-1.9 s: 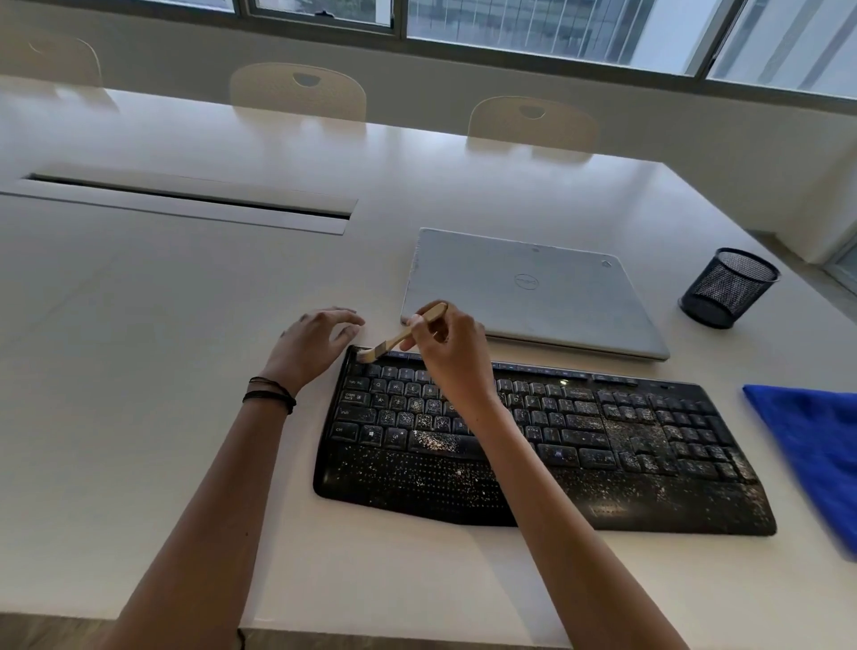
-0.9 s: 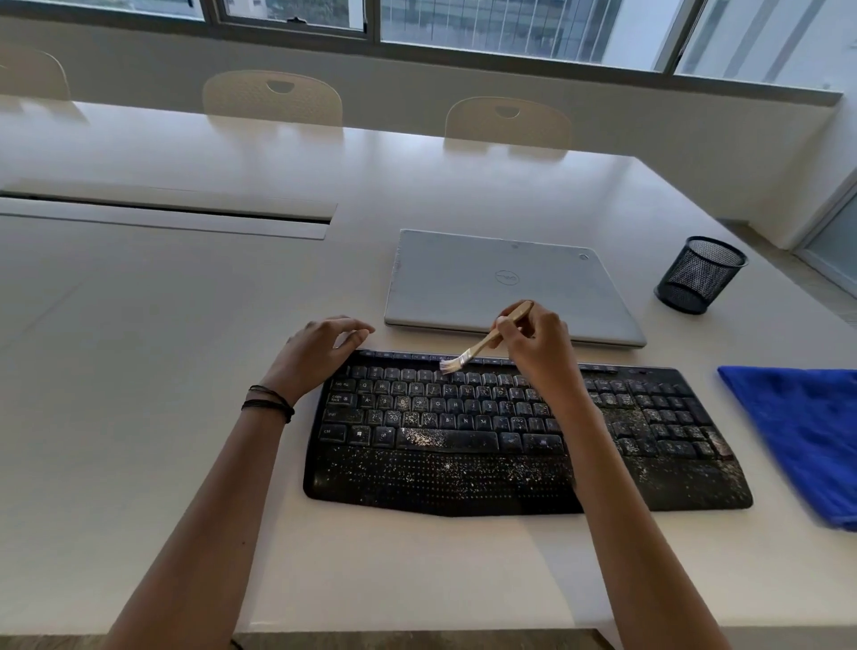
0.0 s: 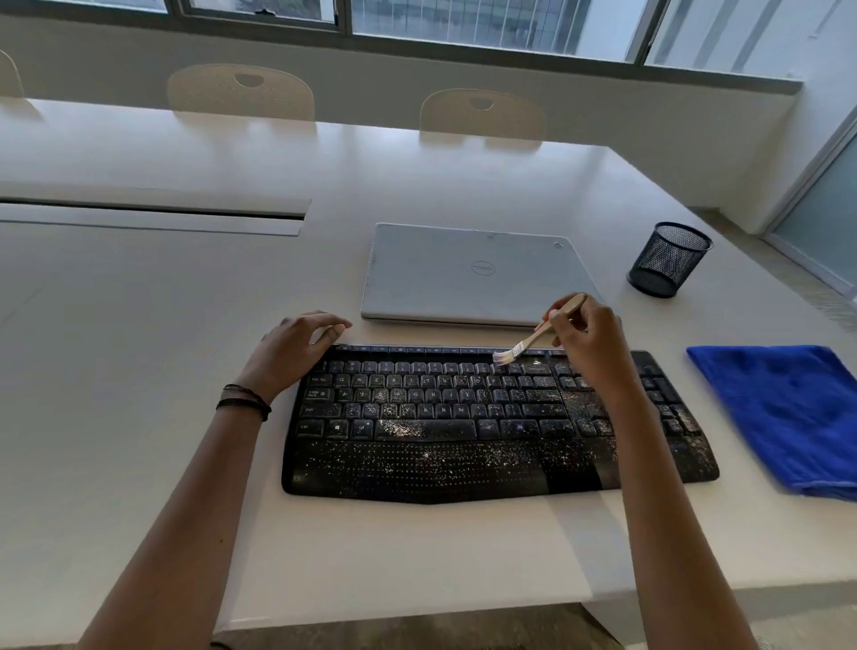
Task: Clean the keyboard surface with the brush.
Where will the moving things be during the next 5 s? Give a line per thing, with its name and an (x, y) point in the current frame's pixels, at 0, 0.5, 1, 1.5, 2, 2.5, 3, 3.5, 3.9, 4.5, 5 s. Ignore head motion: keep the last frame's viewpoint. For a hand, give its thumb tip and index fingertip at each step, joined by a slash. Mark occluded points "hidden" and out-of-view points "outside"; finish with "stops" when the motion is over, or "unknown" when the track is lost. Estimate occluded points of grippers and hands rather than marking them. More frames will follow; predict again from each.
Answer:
small wooden-handled brush: (540, 332) (586, 334) (627, 332) (672, 336) (681, 339) (625, 312) (575, 321) (583, 298) (470, 303) (362, 324) (368, 327)
left hand: (340, 329)/(350, 326) (339, 328)/(350, 321) (339, 329)/(350, 323) (340, 329)/(352, 325) (342, 330)/(353, 323) (343, 330)/(353, 326) (343, 330)/(353, 326) (340, 323)/(351, 321) (320, 315)/(330, 311) (305, 319)/(316, 314) (317, 326)/(328, 319)
right hand: (550, 310)/(545, 311) (599, 308)/(592, 309) (639, 310)/(636, 309) (683, 315)/(681, 317) (690, 312)/(689, 316) (639, 297)/(635, 293) (581, 307)/(577, 301) (594, 278)/(592, 280) (483, 282)/(482, 285) (369, 304)/(368, 306) (372, 307)/(372, 310)

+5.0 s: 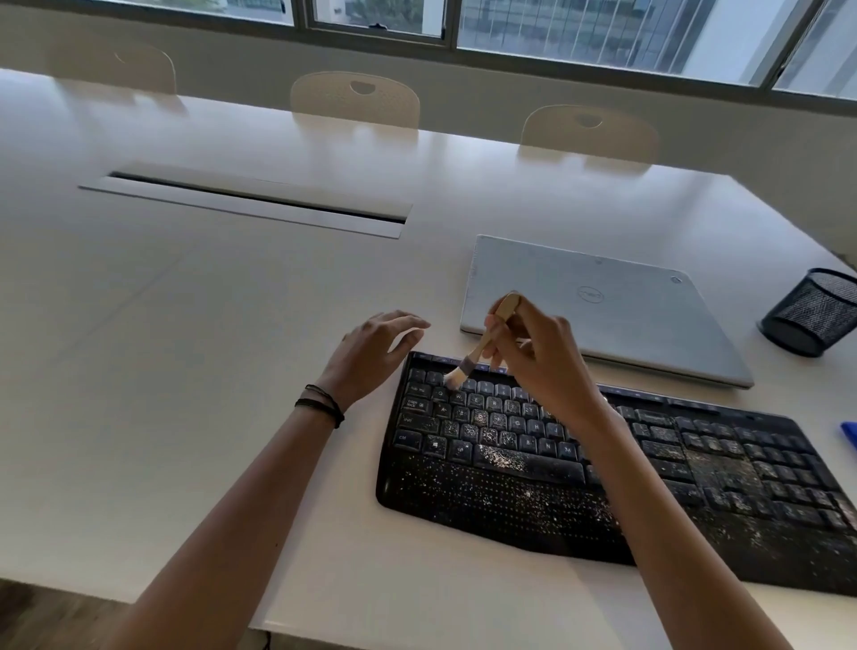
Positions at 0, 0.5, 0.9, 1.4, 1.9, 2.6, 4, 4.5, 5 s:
small wooden-handled brush: (482, 343) (494, 333) (495, 341) (505, 340) (509, 349) (507, 344) (524, 340) (524, 348) (537, 348)
right hand: (491, 322)/(488, 325) (500, 318)/(498, 318) (503, 321)/(501, 323) (512, 318)/(510, 322) (507, 325)/(505, 326) (508, 325)/(504, 325) (524, 317)/(523, 318) (527, 318)/(523, 324) (535, 314)/(532, 326)

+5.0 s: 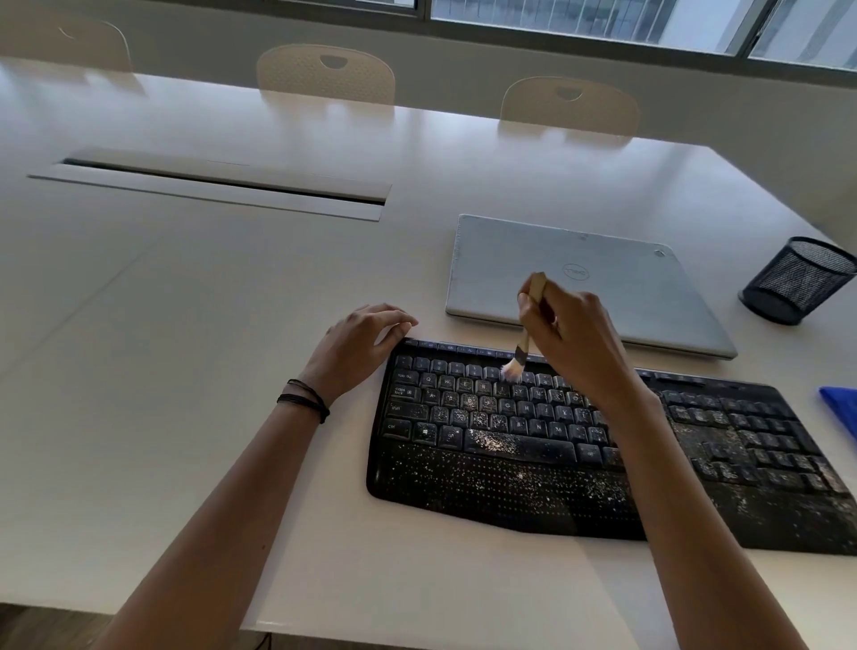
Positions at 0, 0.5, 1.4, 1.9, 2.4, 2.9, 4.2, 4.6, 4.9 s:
small wooden-handled brush: (525, 331) (517, 317) (528, 330) (532, 332) (536, 321) (550, 319) (562, 328) stops
right hand: (522, 296)/(519, 308) (516, 295)/(514, 302) (523, 297)/(521, 308) (528, 301)/(525, 309) (534, 293)/(534, 301) (550, 288)/(550, 300) (562, 290)/(558, 302) stops

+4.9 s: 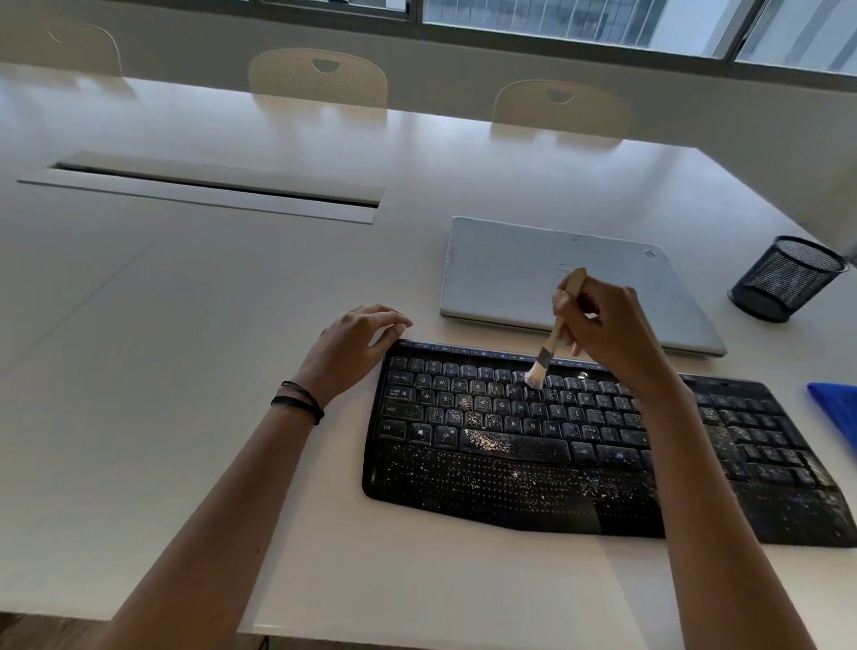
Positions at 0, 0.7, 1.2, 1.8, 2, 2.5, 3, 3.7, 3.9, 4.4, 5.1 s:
small wooden-handled brush: (557, 330) (579, 333) (597, 332) (598, 331) (612, 329) (618, 327) (596, 339) (613, 341) (619, 332) (634, 339) (629, 343)
left hand: (398, 326)/(410, 324) (400, 326)/(410, 326) (406, 329)/(406, 292) (403, 331)/(407, 321) stops
right hand: (557, 292)/(553, 305) (579, 295)/(576, 307) (597, 300)/(591, 310) (601, 299)/(596, 311) (613, 294)/(608, 309) (622, 292)/(614, 309) (588, 313)/(586, 328) (613, 307)/(607, 323) (617, 305)/(613, 317) (640, 303)/(629, 318) (634, 311)/(626, 323)

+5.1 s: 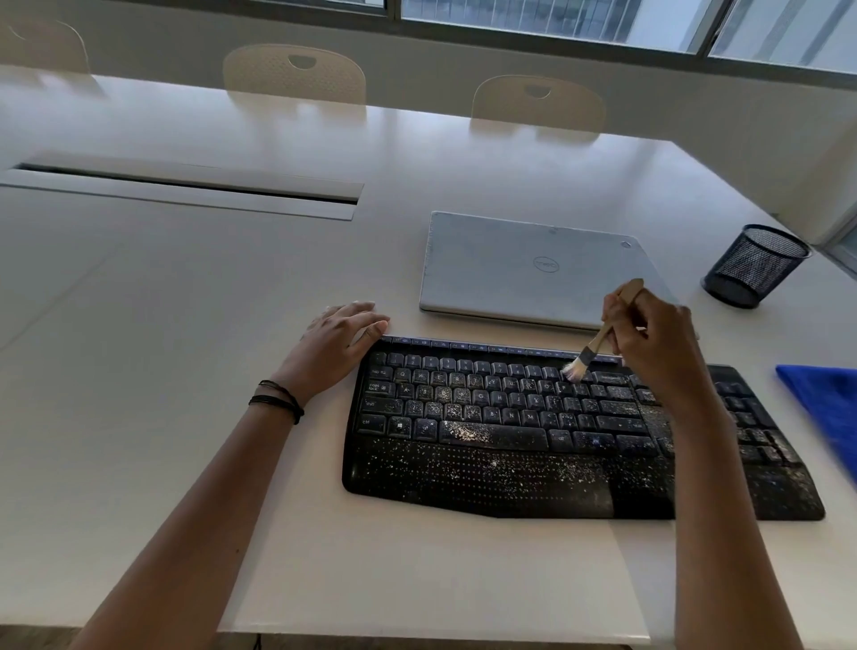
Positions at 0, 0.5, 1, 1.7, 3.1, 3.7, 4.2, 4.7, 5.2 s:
small wooden-handled brush: (603, 331) (636, 335) (630, 339) (636, 340) (672, 345) (642, 343) (654, 343) (663, 335) (672, 338)
right hand: (606, 300)/(600, 312) (644, 298)/(632, 317) (634, 314)/(624, 325) (649, 313)/(636, 324) (692, 309)/(675, 322) (659, 312)/(641, 327) (672, 309)/(649, 326) (683, 307)/(663, 326) (692, 305)/(672, 323)

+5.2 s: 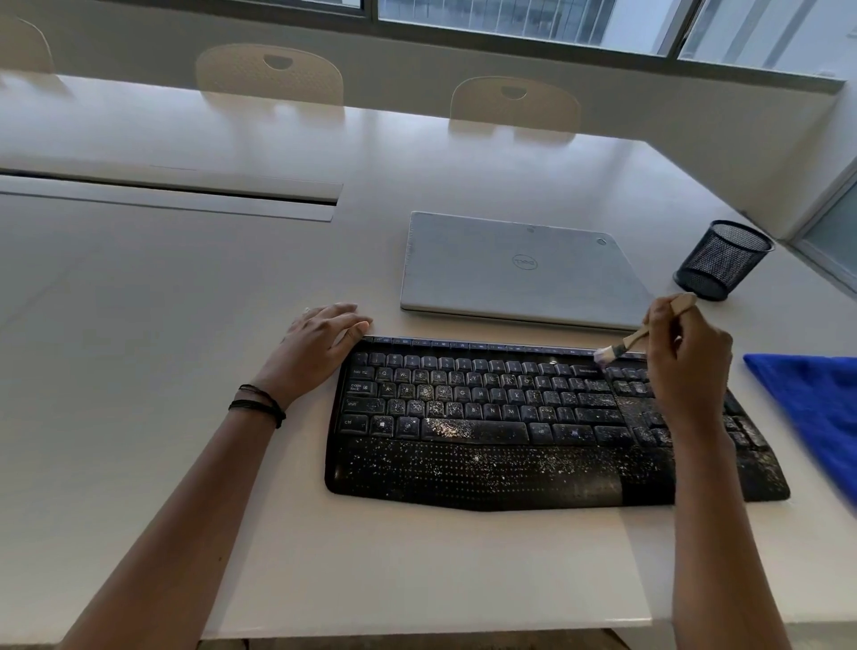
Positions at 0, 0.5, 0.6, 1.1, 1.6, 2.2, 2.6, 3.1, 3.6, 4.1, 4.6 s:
small wooden-handled brush: (644, 330) (646, 331) (652, 331) (665, 333) (670, 336) (687, 332) (673, 325) (703, 329) (707, 330) (711, 328) (715, 336)
left hand: (363, 325)/(369, 320) (361, 323)/(368, 320) (361, 323)/(368, 320) (361, 325)/(369, 318) (364, 324)/(367, 321) (365, 321)/(371, 318) (371, 307)/(378, 303) (373, 306)/(378, 304) (376, 305)/(379, 308) (376, 302)/(374, 311) (369, 305)/(375, 310)
right hand: (661, 298)/(644, 315) (660, 300)/(646, 321) (667, 299)/(652, 318) (686, 298)/(666, 320) (691, 294)/(664, 320) (701, 303)/(685, 323) (683, 297)/(669, 313) (715, 298)/(697, 320) (728, 296)/(706, 319) stops

